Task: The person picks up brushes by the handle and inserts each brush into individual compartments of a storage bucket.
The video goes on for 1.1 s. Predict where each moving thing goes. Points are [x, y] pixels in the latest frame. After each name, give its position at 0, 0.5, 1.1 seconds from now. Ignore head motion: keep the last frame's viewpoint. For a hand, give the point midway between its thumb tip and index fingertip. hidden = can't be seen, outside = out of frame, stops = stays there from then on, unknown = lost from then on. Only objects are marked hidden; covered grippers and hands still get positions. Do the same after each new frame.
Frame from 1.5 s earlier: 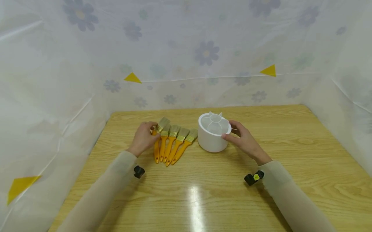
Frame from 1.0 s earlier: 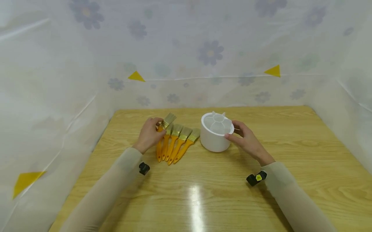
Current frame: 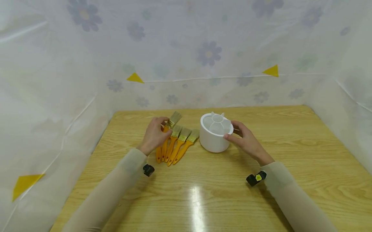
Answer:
orange-handled paintbrush: [167, 128] [170, 126] [176, 121]
left hand: [172, 125] [175, 123] [181, 118]

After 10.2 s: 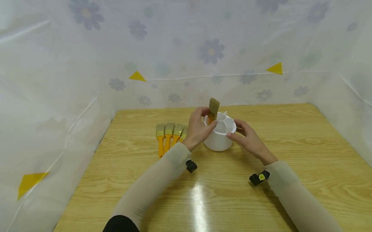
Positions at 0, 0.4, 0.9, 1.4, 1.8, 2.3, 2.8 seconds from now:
left hand: [216, 115] [214, 116] [212, 116] [209, 116] [204, 117] [196, 120] unknown

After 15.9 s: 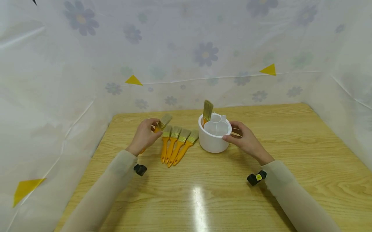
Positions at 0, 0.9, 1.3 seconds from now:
orange-handled paintbrush: [158, 129] [166, 127] hidden
left hand: [163, 127] [172, 124] unknown

